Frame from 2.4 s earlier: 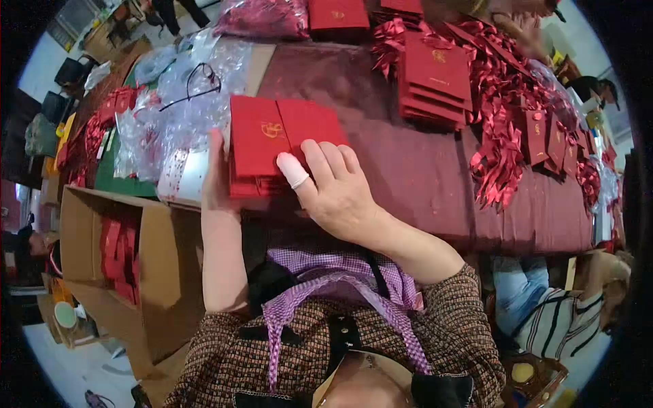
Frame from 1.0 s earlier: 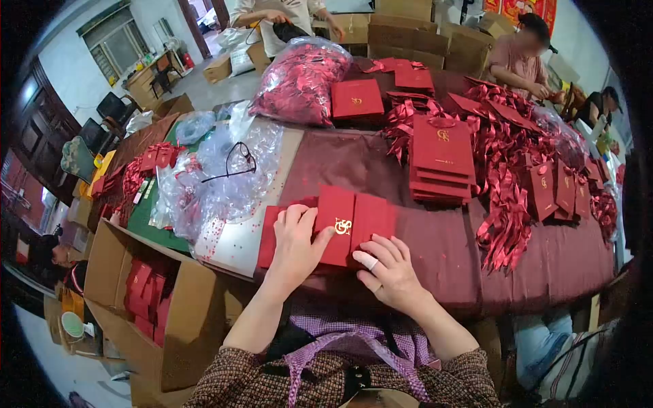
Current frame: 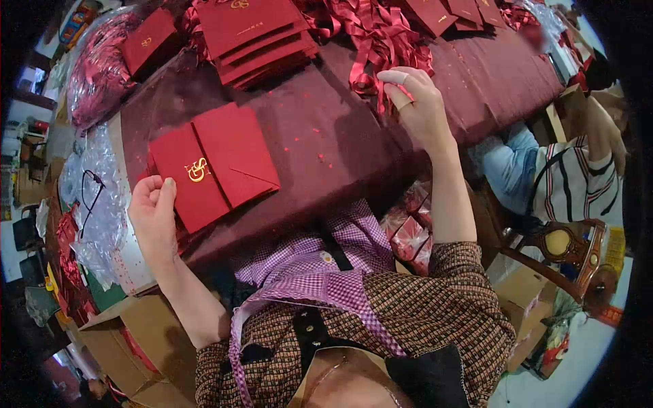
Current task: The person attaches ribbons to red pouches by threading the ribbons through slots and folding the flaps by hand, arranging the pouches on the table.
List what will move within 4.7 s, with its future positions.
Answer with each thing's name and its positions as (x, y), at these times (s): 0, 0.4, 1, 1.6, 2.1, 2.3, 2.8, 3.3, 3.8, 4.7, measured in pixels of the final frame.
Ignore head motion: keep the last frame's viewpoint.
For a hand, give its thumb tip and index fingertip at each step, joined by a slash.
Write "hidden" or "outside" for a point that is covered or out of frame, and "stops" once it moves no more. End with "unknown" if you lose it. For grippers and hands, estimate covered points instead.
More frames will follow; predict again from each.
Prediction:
red pouch with gold logo: (216, 165) (219, 169) (216, 177) (221, 185) (214, 190) (210, 196) (203, 196) (203, 199) (204, 226) (225, 166)
red satin ribbon: hidden (379, 90) (307, 100) (283, 103) (265, 127) (263, 128) (257, 122) (193, 166) (179, 181) (198, 130)
left hand: (168, 178)/(165, 179) (169, 182)/(165, 177) (176, 187)/(171, 176) (185, 191)/(179, 177) (183, 192)/(177, 176) (186, 194)/(177, 175) (184, 198)/(175, 172) (190, 198)/(185, 183) (170, 200)/(181, 198) (195, 196)/(187, 201)
right hand: (390, 86)/(384, 77) (388, 112)/(384, 105) (248, 130)/(241, 115) (218, 143)/(214, 133) (196, 166)/(194, 158) (195, 166)/(198, 159) (192, 165)/(187, 158) (198, 191)/(182, 159) (211, 195)/(194, 194) (246, 90)/(235, 64)

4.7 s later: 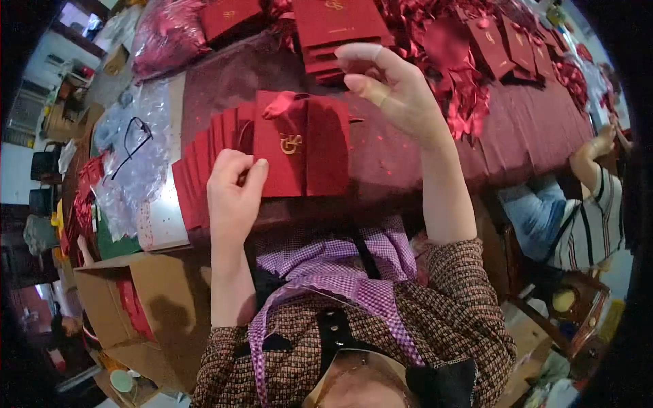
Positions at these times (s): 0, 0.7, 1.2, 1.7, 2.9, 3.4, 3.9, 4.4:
red pouch with gold logo: (301, 145) (302, 144) (299, 142) (298, 138) (295, 128) (310, 138) (305, 157) (330, 216)
red satin ribbon: (284, 104) (323, 88) (312, 114) (304, 117) (276, 125) (285, 131) (281, 140) (320, 199)
left hand: (263, 164)/(254, 167) (262, 157)/(256, 155) (255, 155)/(254, 147) (261, 155)/(261, 151) (277, 162)/(277, 155) (285, 184)/(292, 169) (288, 187)/(287, 184) (288, 194)/(296, 195)
right hand: (348, 81)/(342, 56) (386, 101)/(378, 89) (358, 153)/(355, 141) (293, 162)/(302, 153) (288, 162)/(298, 155) (299, 176)/(309, 171) (315, 190)/(302, 169) (320, 196)/(317, 185)

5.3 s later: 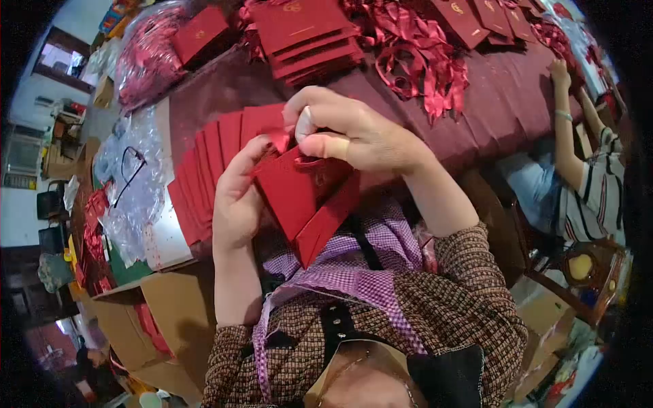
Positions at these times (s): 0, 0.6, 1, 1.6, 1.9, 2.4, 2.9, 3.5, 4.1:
red pouch with gold logo: (308, 196) (304, 158) (303, 157) (300, 158) (293, 169) (298, 180) (300, 179) (307, 177) (292, 187)
red satin ribbon: hidden hidden (435, 99) (384, 103) (356, 120) (350, 115) (344, 97) (352, 97) (276, 156)
left hand: (268, 171)/(267, 136) (245, 156)/(241, 150) (254, 154)/(249, 143) (258, 158)/(251, 142) (262, 159)/(257, 143) (270, 168)/(264, 149) (272, 167)/(267, 152) (277, 160)/(276, 140) (235, 152)/(242, 149)
right hand: (306, 149)/(312, 142) (432, 98)/(424, 88) (435, 119)/(434, 114) (322, 125)/(319, 110) (283, 147)/(283, 137) (288, 155)/(286, 149) (285, 148)/(285, 134) (296, 148)/(294, 142) (305, 136)/(299, 133)

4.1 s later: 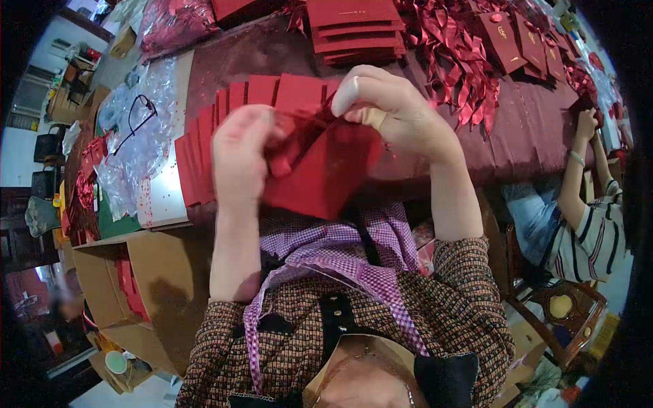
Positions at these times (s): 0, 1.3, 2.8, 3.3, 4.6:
red pouch with gold logo: (321, 163) (323, 138) (332, 124) (335, 121) (340, 122)
red satin ribbon: (311, 128) (332, 96) (328, 99) (334, 101) (334, 102)
left hand: (267, 114)/(275, 113) (277, 130)/(272, 129) (293, 127)/(295, 120) (300, 143)/(301, 119) (305, 142)/(307, 130)
right hand: (347, 114)/(342, 109) (411, 127)/(390, 121) (332, 139)/(331, 134) (327, 144)/(332, 140) (324, 145)/(333, 143)

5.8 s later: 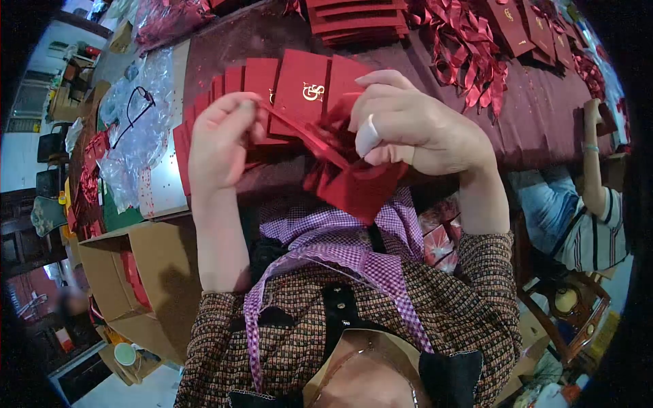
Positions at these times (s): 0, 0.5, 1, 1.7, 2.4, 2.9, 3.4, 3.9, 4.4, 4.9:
red pouch with gold logo: (359, 173) (347, 169) (307, 128) (197, 13) (256, 30) stops
red pouch with gold logo: (318, 92) (318, 92) (318, 92) (318, 92) (318, 92) (318, 92) (333, 89) (301, 99) (289, 108) (294, 123)
red satin ribbon: (306, 133) (316, 121) (277, 85) (190, 23) (232, 20) stops
red satin ribbon: hidden hidden hidden hidden hidden (474, 84) (448, 58) (411, 57) (396, 75) (398, 77)
left hand: (251, 105)/(259, 99) (308, 129)/(296, 84) (209, 107)/(220, 101) (258, 134)/(244, 119) (286, 122)/(270, 106) (307, 78)/(279, 74) (300, 74)/(280, 71) (276, 83)/(269, 71) (277, 92)/(272, 75) (282, 96)/(280, 80)
right hand: (371, 162)/(379, 150) (331, 117)/(333, 107) (363, 141)/(302, 126) (224, 7)/(201, 9) (336, 7)/outside (486, 103)/(480, 89) (463, 94)/(462, 82) (320, 77)/(321, 65) (299, 84)/(306, 76) (302, 82)/(308, 79)

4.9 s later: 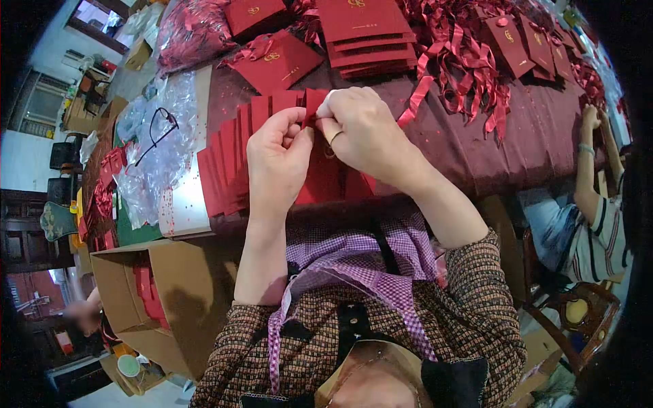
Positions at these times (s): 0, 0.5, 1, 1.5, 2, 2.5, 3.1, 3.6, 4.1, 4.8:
red pouch with gold logo: (332, 158) (334, 171) (346, 161) (355, 175) (336, 168) (344, 162) (335, 142) (341, 139) (338, 137) (337, 129)
red satin ribbon: (411, 112) (414, 116) (417, 113) (426, 118) (339, 123) (347, 128) (354, 113) (356, 101) (337, 104) (327, 113)
left hand: (308, 128)/(306, 113) (312, 130)/(311, 111) (308, 136)/(315, 122) (317, 136)/(321, 128) (246, 111)/(247, 104) (299, 158)/(294, 149) (289, 142)/(283, 142) (291, 136)/(292, 135) (295, 135)/(297, 134) (306, 143)/(308, 138)
right hand: (327, 117)/(332, 114) (326, 123)/(327, 116) (335, 125)/(337, 115) (337, 120)/(325, 111) (359, 112)/(353, 107) (348, 105)/(339, 95) (413, 130)/(411, 119) (475, 125)/(447, 94) (359, 153)/(362, 138) (330, 158)/(342, 159)

